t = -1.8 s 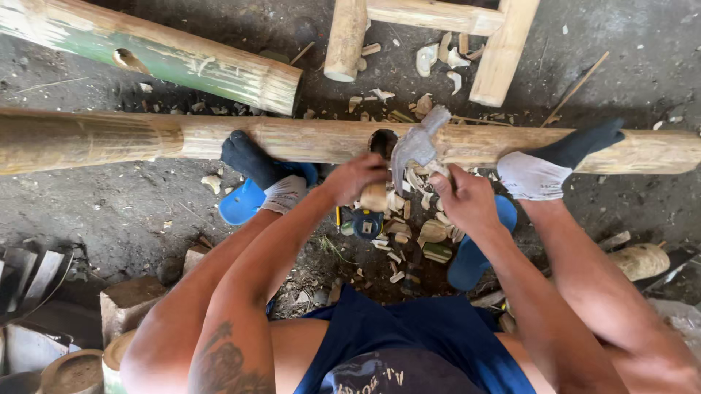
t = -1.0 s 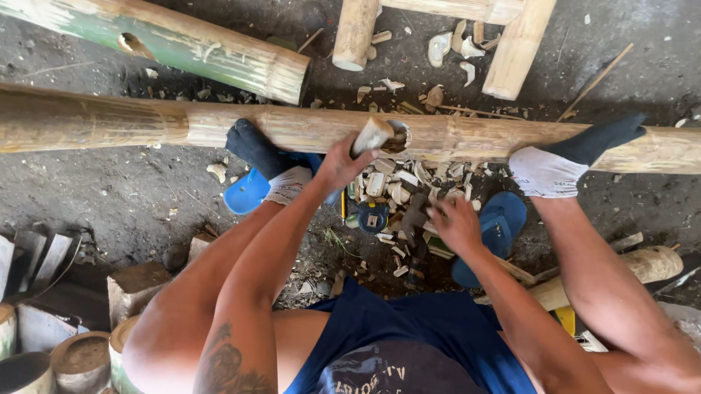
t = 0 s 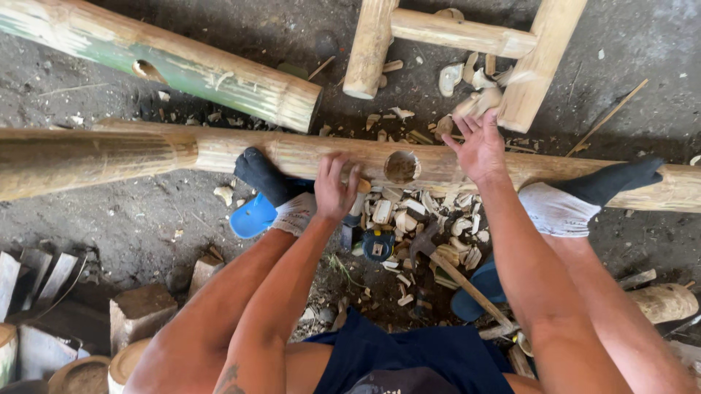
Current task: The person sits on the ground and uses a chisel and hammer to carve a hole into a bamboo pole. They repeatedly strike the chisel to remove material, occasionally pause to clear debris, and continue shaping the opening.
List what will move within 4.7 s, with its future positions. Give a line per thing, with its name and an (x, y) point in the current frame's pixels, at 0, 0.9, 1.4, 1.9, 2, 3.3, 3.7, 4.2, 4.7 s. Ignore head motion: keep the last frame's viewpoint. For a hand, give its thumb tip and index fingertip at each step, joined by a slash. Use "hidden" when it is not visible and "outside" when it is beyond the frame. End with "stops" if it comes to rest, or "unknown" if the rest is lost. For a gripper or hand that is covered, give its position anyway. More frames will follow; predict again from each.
claw hammer with wooden handle: (445, 265) (445, 265) (445, 265) (445, 265) (445, 265) outside outside (628, 250) (510, 285)
chisel with wooden handle: (354, 210) (352, 236) stops
ladder-like bamboo frame: (462, 31) (502, 14) (575, 143) (604, 204) (611, 218) (622, 301) (594, 283) (546, 281) outside
handful of bamboo chips: (473, 107) (584, 49) hidden hidden hidden hidden hidden hidden hidden
left hand: (358, 167)/(349, 154) (415, 125)/(379, 105) (418, 186)/(394, 127) (411, 206)/(398, 149) (412, 212)/(399, 159) (469, 223)/(420, 124) (460, 218)/(411, 124) (463, 231)/(420, 140) outside/(487, 315)
right hand: (466, 109)/(462, 108) (519, 37)/(491, 52) (535, 162)/(532, 136) (537, 204)/(520, 173) (534, 208)/(520, 177) outside outside (651, 323)/outside (474, 290)/(475, 283)

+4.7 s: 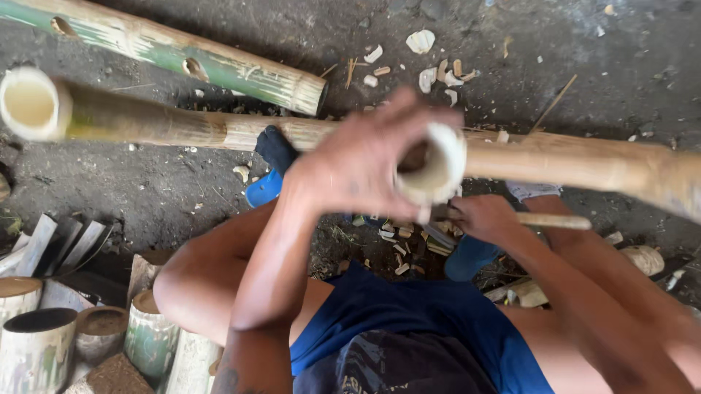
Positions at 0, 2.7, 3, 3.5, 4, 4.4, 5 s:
claw hammer with wooden handle: (482, 217) (457, 176) stops
chisel with wooden handle: (346, 195) (346, 195) (355, 195) (371, 196) (386, 197) (371, 188) (371, 188)
ladder-like bamboo frame: (548, 164) (494, 42) (486, 36) (483, 42) (492, 46) (519, 70) (490, 157)
yellow pencil: hidden (344, 193) (344, 193) (385, 180) (428, 165) (465, 153) (414, 50)
long bamboo pole with hole and side post: (394, 140) (397, 125) (378, 111) (370, 102) (370, 102) (387, 115) (388, 125)
left hand: (411, 221)/(439, 135) (410, 11)/outside (417, 25)/outside (420, 42)/outside (427, 41)/outside (432, 95)/(394, 4) (399, 239)/(411, 174)
right hand: (450, 217)/(451, 213) (355, 190)/(353, 183) (348, 186)/(345, 185) (336, 184)/(334, 178) (331, 199)/(329, 189) (472, 147)/(467, 148) (413, 59)/(406, 61)

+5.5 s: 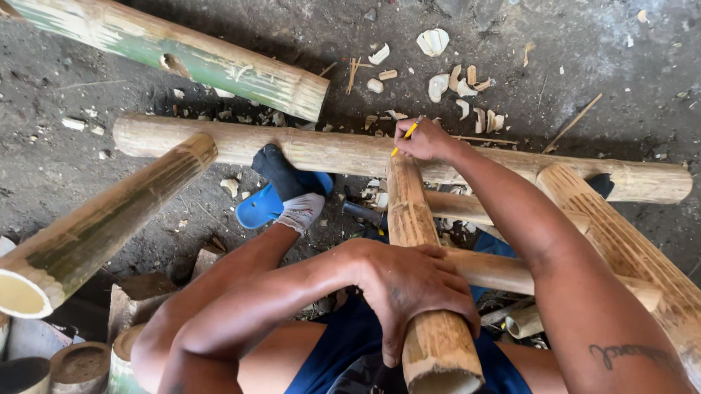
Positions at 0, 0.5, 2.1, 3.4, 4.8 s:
claw hammer with wooden handle: (481, 240) (481, 240) (481, 240) (470, 244) (462, 268)
chisel with wooden handle: (370, 216) (370, 216) (370, 216) (412, 166) (413, 211)
ladder-like bamboo frame: (515, 263) (518, 263) hidden (411, 97) (411, 97)
yellow pencil: (405, 137) (440, 146) (524, 233) (445, 235) (445, 235)
right hand: (398, 143)/(401, 144) (424, 152)/(429, 156) (515, 216)/(504, 206) (459, 244)/(464, 231) (452, 278)/(462, 268)

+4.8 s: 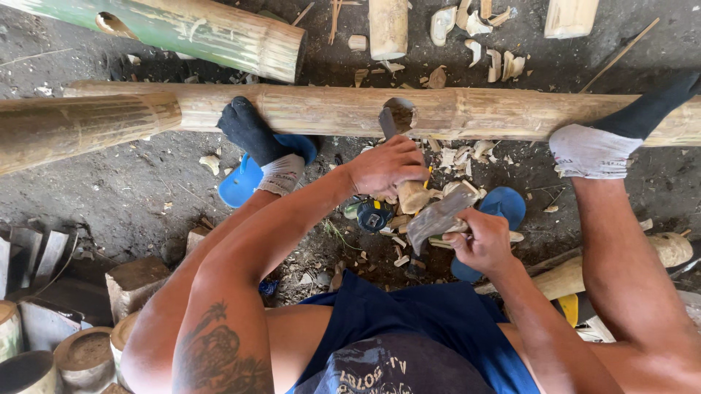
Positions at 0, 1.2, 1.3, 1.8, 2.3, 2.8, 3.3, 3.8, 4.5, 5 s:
claw hammer with wooden handle: (455, 222) (443, 233) (442, 230) (441, 234) (425, 207) (424, 209) (418, 233) (414, 244) (406, 187) (432, 233)
chisel with wooden handle: (402, 162) (401, 161) (402, 161) (401, 158) (397, 151) (398, 148) (385, 160) (383, 158) (385, 152) (392, 134)
left hand: (396, 195)/(426, 179) (400, 197)/(426, 173) (401, 198)/(427, 174) (403, 191)/(425, 169) (398, 185)/(415, 161) (391, 177)/(412, 151) (392, 187)/(404, 174) (383, 186)/(400, 168) (383, 175)/(400, 150) (398, 159)/(405, 139)
right hand: (441, 233)/(453, 222) (426, 249)/(438, 228) (427, 244)/(437, 224) (425, 239)/(440, 231) (417, 235)/(433, 219) (413, 216)/(430, 212) (408, 246)/(427, 230) (396, 246)/(419, 236) (399, 227)/(416, 222) (423, 246)/(439, 233)

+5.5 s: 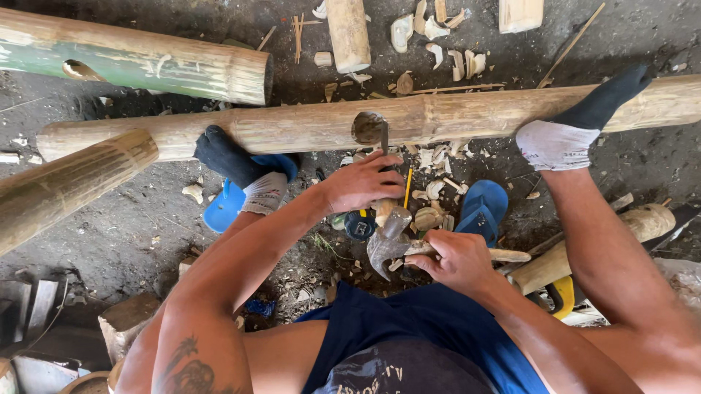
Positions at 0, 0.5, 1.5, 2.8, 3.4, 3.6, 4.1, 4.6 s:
claw hammer with wooden handle: (416, 247) (418, 255) (422, 219) (431, 196) (442, 220) (441, 217) (452, 226) (453, 215)
chisel with wooden handle: (384, 175) (385, 173) (388, 164) (398, 159) (406, 157) (407, 158) (401, 156) (415, 152)
left hand: (376, 201)/(402, 195) (369, 199)/(403, 189) (380, 187)/(409, 174) (401, 177)/(419, 157) (407, 186)/(433, 165) (409, 185)/(434, 166) (407, 179)/(429, 162) (419, 170)/(441, 155)
right hand: (408, 265)/(434, 251) (401, 259)/(429, 245) (412, 230)/(431, 220) (426, 211)/(436, 198) (430, 232)/(444, 224) (430, 231)/(441, 222) (436, 224)/(442, 219) (439, 224)/(447, 216)

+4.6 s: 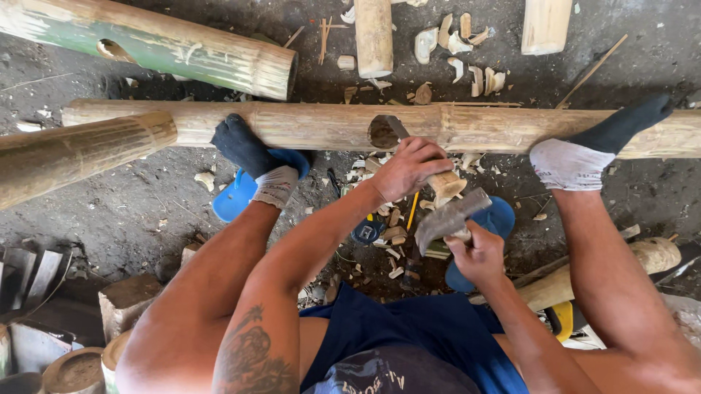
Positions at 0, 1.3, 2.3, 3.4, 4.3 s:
claw hammer with wooden handle: (460, 228) (427, 215) (395, 206) (426, 233) (417, 181)
chisel with wooden handle: (427, 162) (375, 173) (373, 156) (389, 161) (381, 158)
left hand: (430, 180)/(454, 168) (369, 176)/(393, 168) (367, 169)/(387, 153) (381, 178)/(404, 161) (381, 171)/(405, 149)
right hand: (446, 235)/(453, 228) (416, 217)/(427, 204) (379, 228)/(409, 219) (416, 244)/(435, 233) (411, 194)/(425, 192)

